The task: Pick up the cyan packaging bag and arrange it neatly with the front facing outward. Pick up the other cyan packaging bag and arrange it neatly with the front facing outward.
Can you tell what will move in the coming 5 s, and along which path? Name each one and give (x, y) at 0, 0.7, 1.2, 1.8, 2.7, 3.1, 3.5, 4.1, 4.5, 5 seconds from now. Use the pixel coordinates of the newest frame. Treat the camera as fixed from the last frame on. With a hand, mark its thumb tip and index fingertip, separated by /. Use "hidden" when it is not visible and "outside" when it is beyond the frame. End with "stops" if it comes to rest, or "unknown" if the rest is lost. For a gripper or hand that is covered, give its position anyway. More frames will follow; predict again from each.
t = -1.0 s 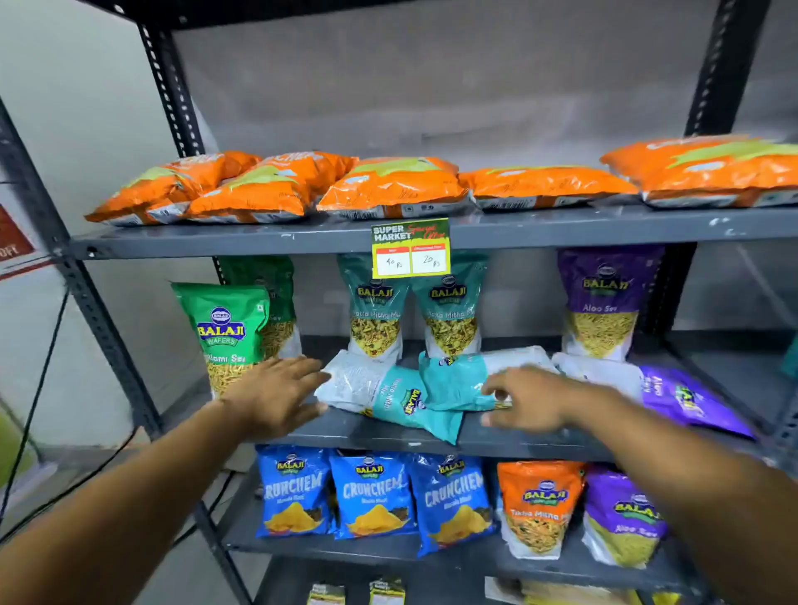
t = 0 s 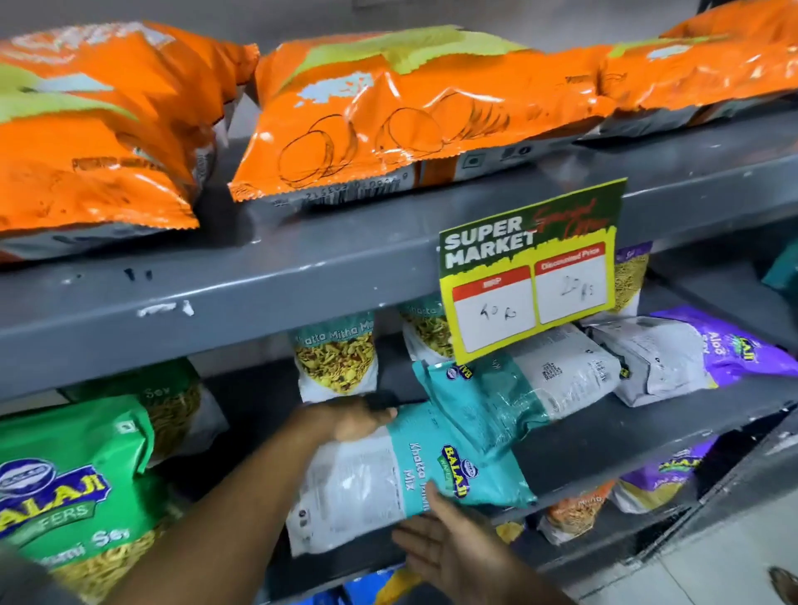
cyan Balaji snack bag: (401, 474) (328, 399) (330, 405) (316, 418) (331, 417) (323, 426) stops
cyan Balaji snack bag: (517, 387) (517, 387) (517, 387) (517, 387) (517, 387) (517, 387) (517, 395) (525, 355) (519, 364) (525, 358)
left hand: (397, 407)/(395, 401) (264, 438)/(297, 433) (284, 455)/(311, 434) (326, 466)/(315, 483) (331, 477)/(311, 435) (475, 492)/(490, 497) (535, 395)/(550, 403) (496, 396)/(483, 377) (499, 408)/(464, 384) (568, 448)/(571, 423)
right hand: (424, 480)/(404, 496) (364, 404)/(342, 405) (378, 427)/(363, 425) (353, 575)/(374, 457) (360, 493)/(359, 431) (484, 346)/(484, 349) (524, 353)/(520, 345) (567, 388)/(562, 390) (566, 412)/(566, 412) (522, 456)/(514, 423)

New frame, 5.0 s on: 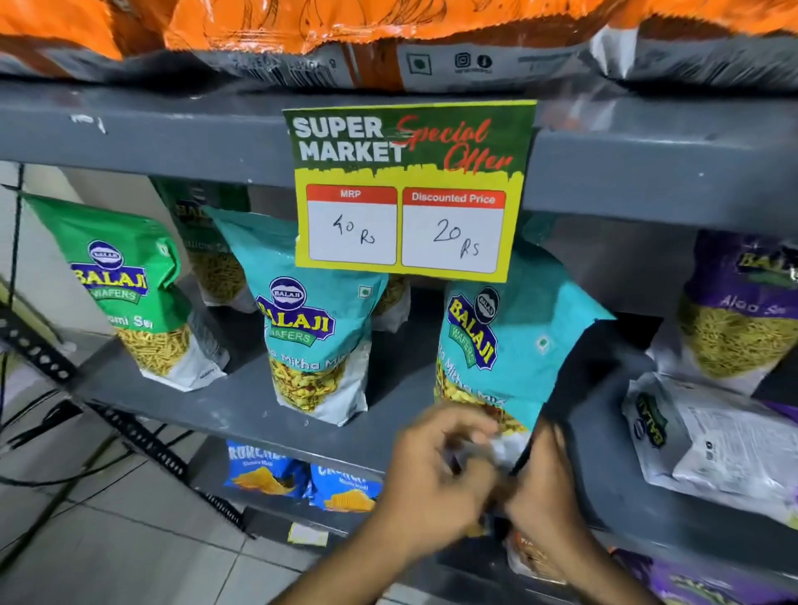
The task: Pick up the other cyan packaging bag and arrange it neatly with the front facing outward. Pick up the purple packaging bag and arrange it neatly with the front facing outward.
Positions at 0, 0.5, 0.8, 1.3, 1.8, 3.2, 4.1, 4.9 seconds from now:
cyan Balaji snack bag: (505, 349) (480, 350) stops
purple Balaji Aloo Sev bag: (729, 447) (729, 447) (729, 447) (787, 477) outside outside outside outside
left hand: (486, 453)/(501, 430) (453, 428)/(429, 374) (452, 430)/(426, 377) (676, 474)/(655, 466) (754, 404)/(714, 397) outside outside/(733, 421) outside/(714, 428)
right hand: (468, 448)/(491, 420) (496, 445)/(483, 398) (496, 447)/(481, 403) (783, 410)/(786, 413) (771, 474)/(730, 479) (776, 510)/outside outside outside

